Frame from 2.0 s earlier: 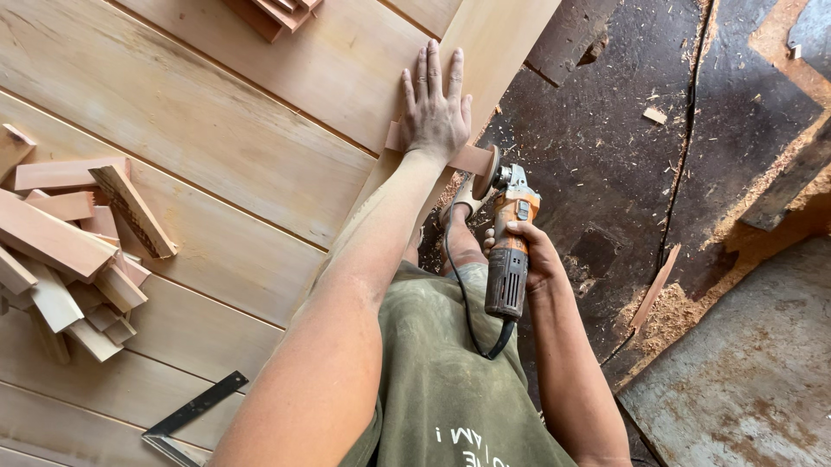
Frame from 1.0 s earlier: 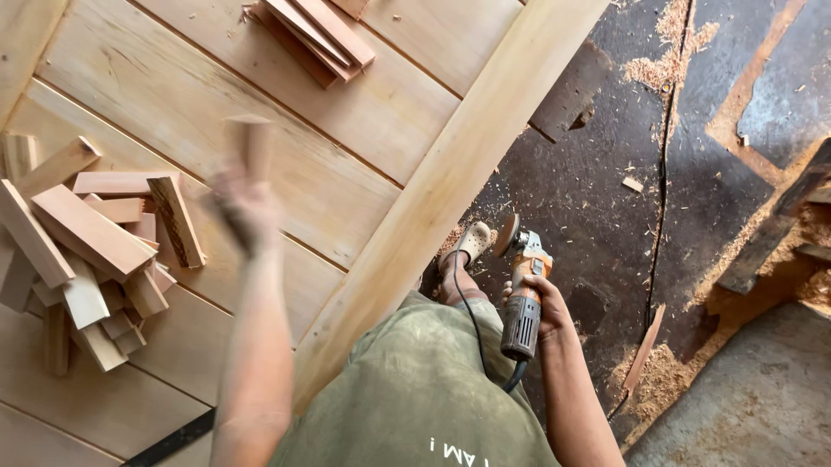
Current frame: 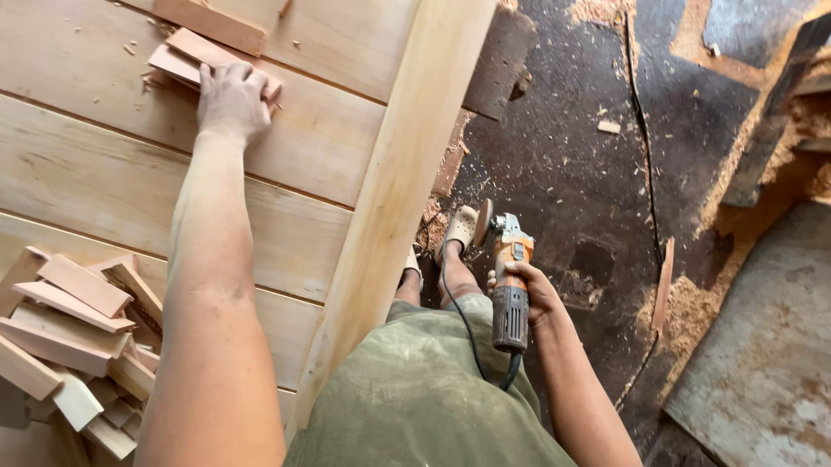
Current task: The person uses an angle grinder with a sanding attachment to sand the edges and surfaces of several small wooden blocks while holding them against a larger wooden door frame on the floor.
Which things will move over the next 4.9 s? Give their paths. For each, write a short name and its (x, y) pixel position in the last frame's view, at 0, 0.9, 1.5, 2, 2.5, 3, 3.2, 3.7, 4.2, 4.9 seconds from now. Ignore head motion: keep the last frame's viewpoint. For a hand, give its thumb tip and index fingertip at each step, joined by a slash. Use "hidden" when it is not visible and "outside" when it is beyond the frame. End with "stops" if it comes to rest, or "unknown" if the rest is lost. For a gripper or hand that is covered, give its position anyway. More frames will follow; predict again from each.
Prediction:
orange and gray angle grinder: (510, 275) (514, 281) (485, 254) (486, 251) (482, 259) (486, 258) (486, 253) stops
small pinkish wooden block: (195, 73) (395, 185) (411, 181) (406, 184) stops
left hand: (273, 99)/(265, 86) (446, 198)/(452, 180) (418, 133)/(400, 98) (419, 137)/(401, 103) stops
right hand: (509, 263)/(496, 264) (513, 269)/(498, 270) (485, 242)/(470, 244) (484, 239)/(471, 238) (480, 243)/(468, 244) (482, 244)/(469, 243) stops

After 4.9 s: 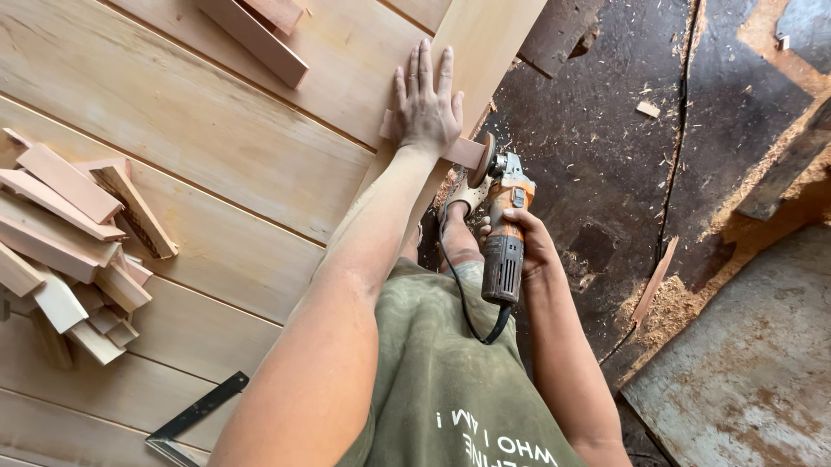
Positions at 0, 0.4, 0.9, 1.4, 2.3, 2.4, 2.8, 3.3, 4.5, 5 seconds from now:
orange and gray angle grinder: (506, 224) (533, 256) (517, 257) (528, 257) (510, 236) (509, 231) (502, 230) stops
small pinkish wooden block: (432, 140) (428, 155) outside (40, 267) stops
small pinkish wooden block: (252, 39) (252, 39) (252, 39) (262, 29) (431, 136) (436, 136) (433, 139) (436, 138) stops
left hand: (460, 95)/(445, 49) (431, 171)/(440, 134) (44, 227)/outside (295, 54)/(305, 28) (470, 87)/(461, 42) stops
right hand: (509, 215)/(493, 212) (535, 244)/(517, 241) (519, 244)/(503, 243) (529, 244)/(511, 243) (515, 222)/(497, 220) (512, 217)/(493, 218) (505, 217)/(489, 214) stops

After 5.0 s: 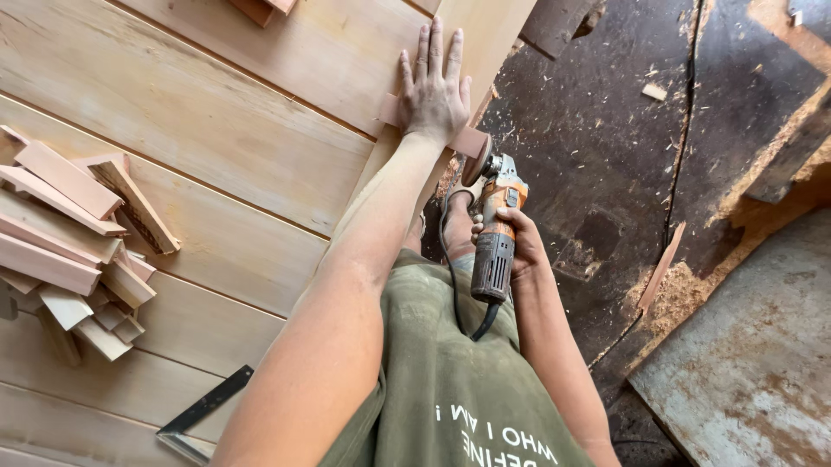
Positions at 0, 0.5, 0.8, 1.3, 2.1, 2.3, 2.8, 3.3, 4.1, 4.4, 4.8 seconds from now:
orange and gray angle grinder: (497, 224) (516, 251) (514, 249) (515, 247) (504, 241) (500, 240) (497, 233) stops
small pinkish wooden block: (434, 127) (366, 134) (9, 185) (27, 205) stops
small pinkish wooden block: outside outside outside outside (420, 131) (427, 139) stops
left hand: (467, 84)/(454, 35) (354, 150)/(358, 124) (76, 190)/(20, 171) outside (451, 91)/(444, 43) (458, 95)/(446, 43) stops
right hand: (502, 214)/(484, 214) (519, 237)/(500, 239) (517, 234)/(498, 236) (518, 231)/(501, 230) (507, 226)/(490, 222) (503, 222)/(485, 219) (498, 218)/(480, 218) (497, 217)/(480, 218) (496, 214)/(482, 213) stops

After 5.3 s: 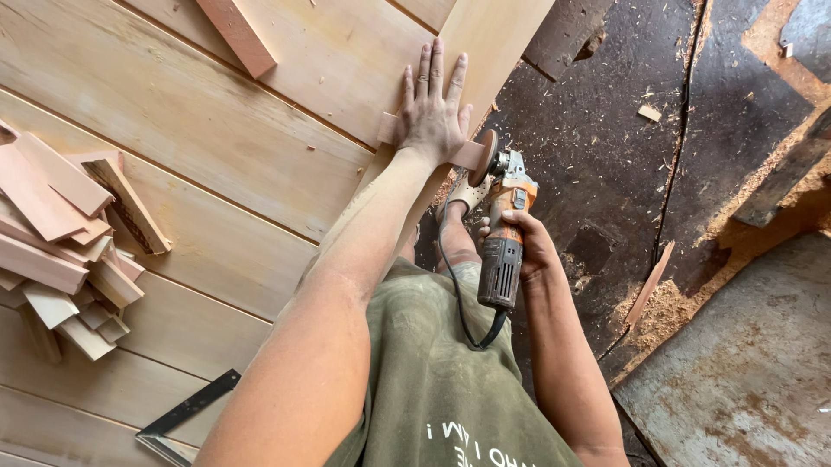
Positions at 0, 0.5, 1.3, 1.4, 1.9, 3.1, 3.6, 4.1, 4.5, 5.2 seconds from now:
orange and gray angle grinder: (505, 228) (503, 232) (523, 265) (520, 270) (518, 258) (508, 250) (501, 239) (501, 228) stops
small pinkish wooden block: (431, 143) (432, 147) (423, 131) (397, 133) (50, 176) stops
small pinkish wooden block: (236, 30) (236, 30) (236, 30) (236, 30) (236, 30) (427, 148) (432, 144) stops
left hand: (468, 105)/(460, 53) (466, 105)/(458, 53) (430, 142)/(428, 93) (384, 157)/(384, 120) (138, 114)/(76, 78) (455, 101)/(453, 53) (462, 95)/(449, 48) stops
right hand: (507, 215)/(492, 213) (504, 216)/(490, 215) (523, 254)/(507, 249) (522, 257)/(507, 253) (520, 246)/(506, 243) (512, 235)/(494, 231) (503, 224)/(487, 219) (504, 215)/(487, 213) stops

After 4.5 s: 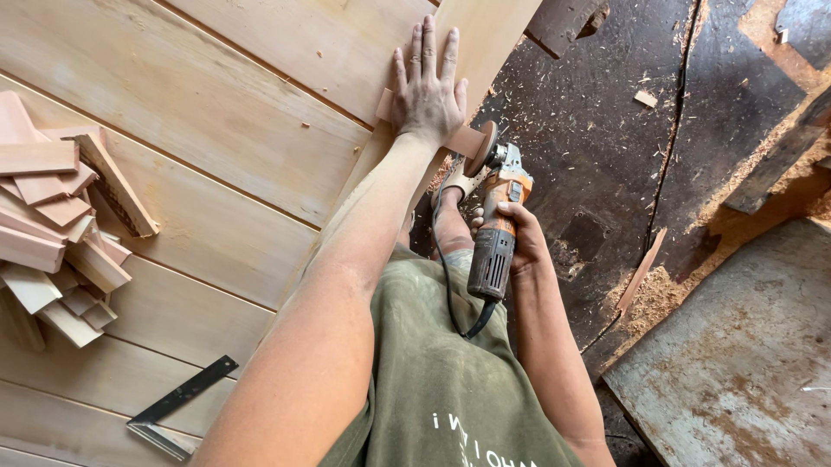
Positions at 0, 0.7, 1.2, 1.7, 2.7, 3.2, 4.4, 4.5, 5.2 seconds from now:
orange and gray angle grinder: (497, 219) (496, 221) (495, 223) (494, 222) (501, 215) (519, 246) stops
small pinkish wooden block: (431, 126) (429, 127) (428, 124) (430, 124) (428, 126) (425, 127) (30, 136) stops
left hand: (462, 82)/(450, 28) (461, 83)/(448, 28) (461, 81)/(448, 26) (461, 80)/(448, 26) (459, 83)/(446, 31) (407, 143)/(411, 91) outside outside outside
right hand: (501, 205)/(485, 202) (499, 207)/(481, 206) (497, 210)/(482, 209) (497, 208)/(480, 207) (503, 201)/(486, 200) (523, 232)/(504, 229) (525, 224)/(510, 221) (525, 226)/(509, 224) (526, 228)/(505, 231)

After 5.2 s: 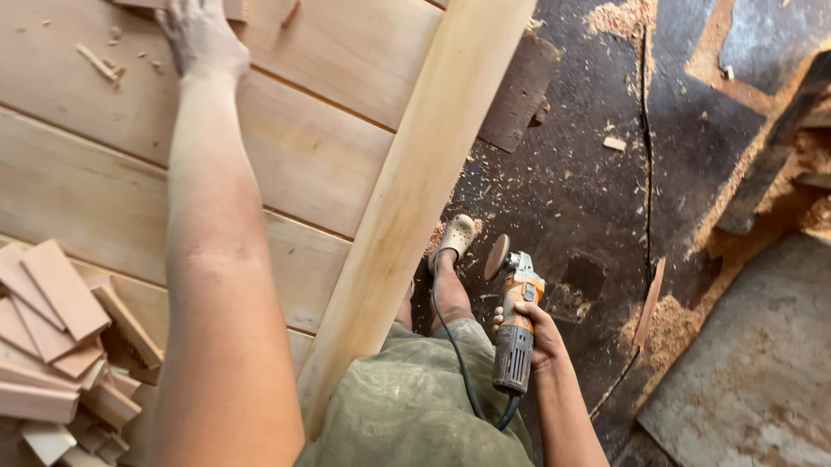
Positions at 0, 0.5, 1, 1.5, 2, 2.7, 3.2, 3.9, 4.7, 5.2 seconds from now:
orange and gray angle grinder: (517, 318) (521, 311) (502, 321) (488, 318) (488, 309) (491, 299) (486, 300) (484, 303) (490, 295) (541, 344)
small pinkish wooden block: (182, 6) (360, 164) (412, 240) (414, 232) (416, 232) (414, 232) (412, 230) (413, 230) (410, 229) (403, 239)
left hand: (224, 27)/outside (389, 182)/(388, 151) (445, 216)/(444, 178) (428, 193)/(425, 156) (427, 194)/(424, 156) (426, 195)/(424, 157) (426, 195)/(424, 156) (425, 194)/(423, 156) (424, 191)/(423, 153) (403, 243)/(405, 203)
right hand: (518, 303)/(501, 306) (521, 299)/(505, 301) (505, 309)/(489, 304) (489, 304)/(473, 298) (489, 300)/(475, 293) (490, 288)/(476, 284) (485, 291)/(474, 285) (482, 293)/(470, 286) (489, 286)/(478, 280) (550, 332)/(524, 324)

